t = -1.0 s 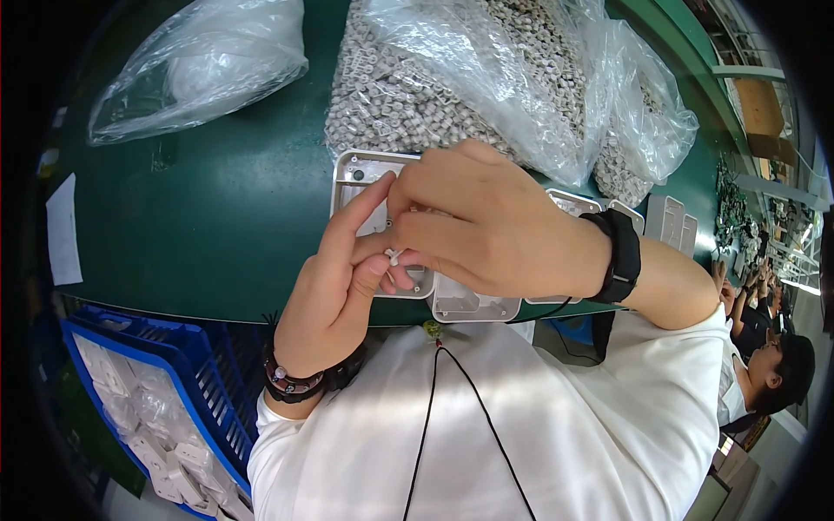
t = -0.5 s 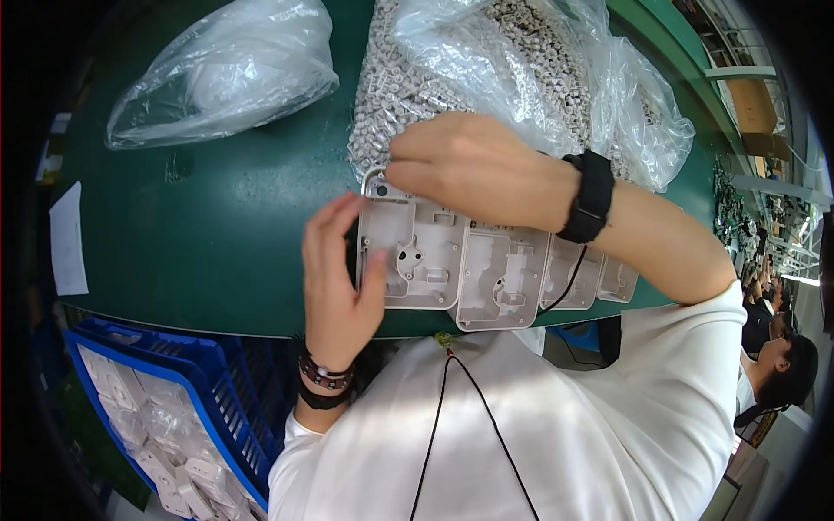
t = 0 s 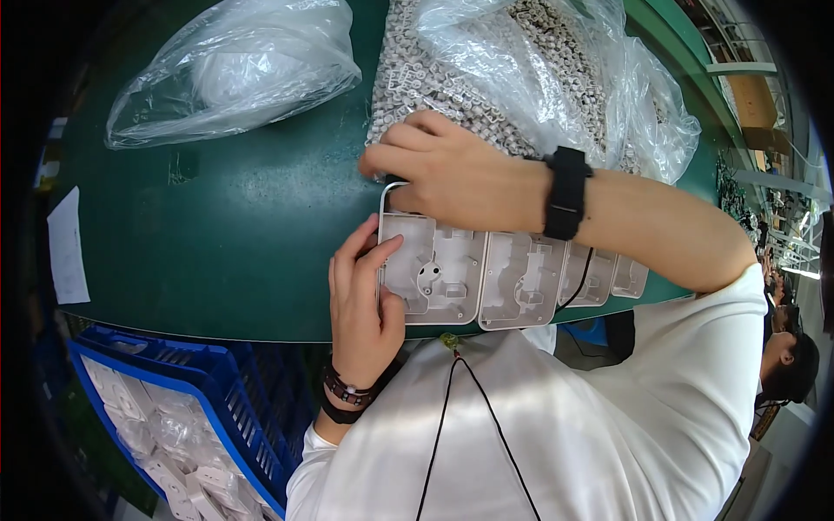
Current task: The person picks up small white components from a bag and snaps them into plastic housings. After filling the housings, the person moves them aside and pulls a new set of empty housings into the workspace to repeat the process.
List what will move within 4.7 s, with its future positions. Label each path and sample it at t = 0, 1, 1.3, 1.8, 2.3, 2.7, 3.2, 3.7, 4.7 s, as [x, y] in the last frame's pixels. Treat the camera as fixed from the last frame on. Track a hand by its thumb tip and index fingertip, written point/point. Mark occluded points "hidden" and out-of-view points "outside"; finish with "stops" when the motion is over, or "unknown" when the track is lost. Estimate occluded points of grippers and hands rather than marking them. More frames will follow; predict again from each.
white plastic housing: [430, 258] [430, 258] [433, 252] [429, 252] [462, 270] [503, 266] [527, 265] [553, 267] [641, 248]
white plastic housing: [521, 270] [521, 270] [520, 265] [519, 263] [545, 271] [574, 268] [591, 269] [607, 270] [664, 247]
white plastic housing: [588, 267] [588, 267] [581, 255] [548, 251] [605, 247] [622, 241] [631, 249] [636, 251] [680, 228]
white plastic housing: [631, 270] [631, 270] [608, 257] [592, 245] [592, 245] [614, 239] [607, 239] [620, 242] [670, 215]
white plastic housing: [674, 231] [674, 231] [674, 231] [674, 231] [674, 231] [674, 231] [677, 231] [679, 238] [705, 218]
left hand: [377, 295]/[396, 238] [366, 265]/[376, 234] [384, 247]/[371, 221] [384, 238]/[363, 223] [413, 254]/[396, 250] [458, 260]/[441, 240] [475, 276]/[471, 246] [506, 280]/[504, 260] [619, 264]/[618, 245]
right hand: [414, 210]/[410, 204] [644, 276]/[651, 246] [620, 266]/[635, 243] [598, 285]/[623, 255] [607, 265]/[630, 238] [610, 261]/[637, 233] [652, 248]/[672, 229] [658, 254]/[671, 243] [677, 230]/[700, 229]

